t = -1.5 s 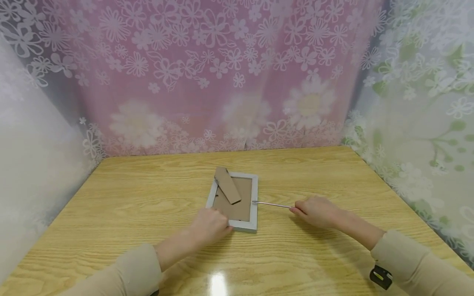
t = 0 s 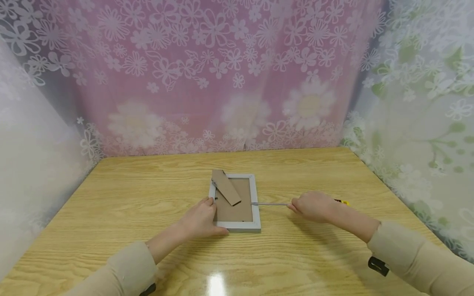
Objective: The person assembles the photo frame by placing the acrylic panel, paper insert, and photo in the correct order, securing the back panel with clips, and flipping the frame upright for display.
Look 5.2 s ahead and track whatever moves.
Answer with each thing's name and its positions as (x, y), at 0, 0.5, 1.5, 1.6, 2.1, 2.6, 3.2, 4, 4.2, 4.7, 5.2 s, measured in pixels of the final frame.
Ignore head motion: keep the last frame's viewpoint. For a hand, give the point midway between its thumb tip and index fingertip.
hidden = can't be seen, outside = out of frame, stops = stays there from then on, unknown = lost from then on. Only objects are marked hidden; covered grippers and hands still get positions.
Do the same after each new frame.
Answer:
black and yellow screwdriver: (300, 204) (299, 207) (299, 202) (299, 202) (297, 197) (296, 196) (297, 201) (293, 196) (295, 195) (299, 198) (301, 197)
left hand: (226, 218) (226, 220) (226, 220) (227, 220) (227, 220) (226, 220) (226, 218) (217, 211) (217, 215) (222, 226) (228, 230)
right hand: (301, 211) (302, 213) (301, 209) (300, 209) (298, 205) (295, 203) (297, 208) (296, 201) (298, 203) (301, 203) (304, 203)

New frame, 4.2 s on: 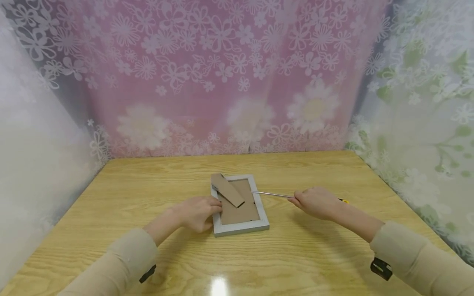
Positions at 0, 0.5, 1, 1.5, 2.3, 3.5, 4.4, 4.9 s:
gray photo frame: (238, 204) (234, 208) (231, 210) stops
black and yellow screwdriver: (299, 197) (303, 200) (305, 199) (308, 200) (305, 205) (299, 203) (300, 200) (299, 199)
left hand: (222, 216) (227, 226) (233, 230) (237, 230) (245, 228) (223, 212) (216, 217) (216, 221)

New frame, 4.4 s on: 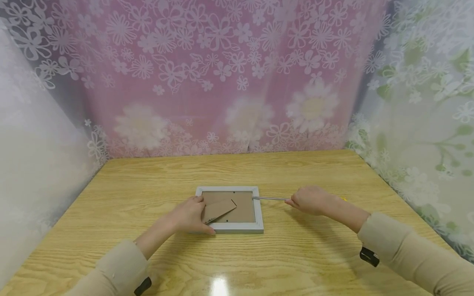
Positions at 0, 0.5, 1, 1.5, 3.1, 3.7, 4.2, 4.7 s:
black and yellow screwdriver: (299, 200) (299, 199) (295, 194) (295, 193) (319, 190) (320, 192) (322, 194) (326, 197)
left hand: (215, 217) (215, 221) (215, 222) (215, 223) (215, 216) (226, 220) (231, 224) (231, 227)
right hand: (299, 206) (299, 205) (295, 201) (294, 201) (323, 191) unknown

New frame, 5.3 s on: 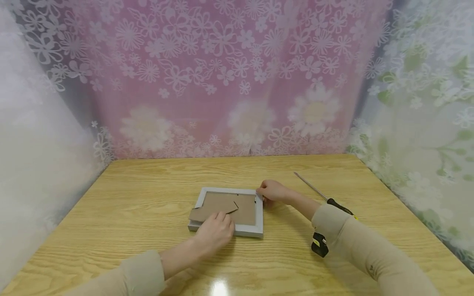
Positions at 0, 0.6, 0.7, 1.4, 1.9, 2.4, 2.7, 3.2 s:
gray photo frame: (228, 210) (231, 203) (233, 200) (250, 189) (252, 181) (242, 188) (242, 200) (242, 209)
left hand: (230, 227) (233, 211) (234, 208) (238, 196) (236, 186) (224, 180) (223, 192) (224, 206)
right hand: (263, 192) (276, 189) (278, 188) (259, 190) (262, 186) (266, 190) (265, 197) (264, 207)

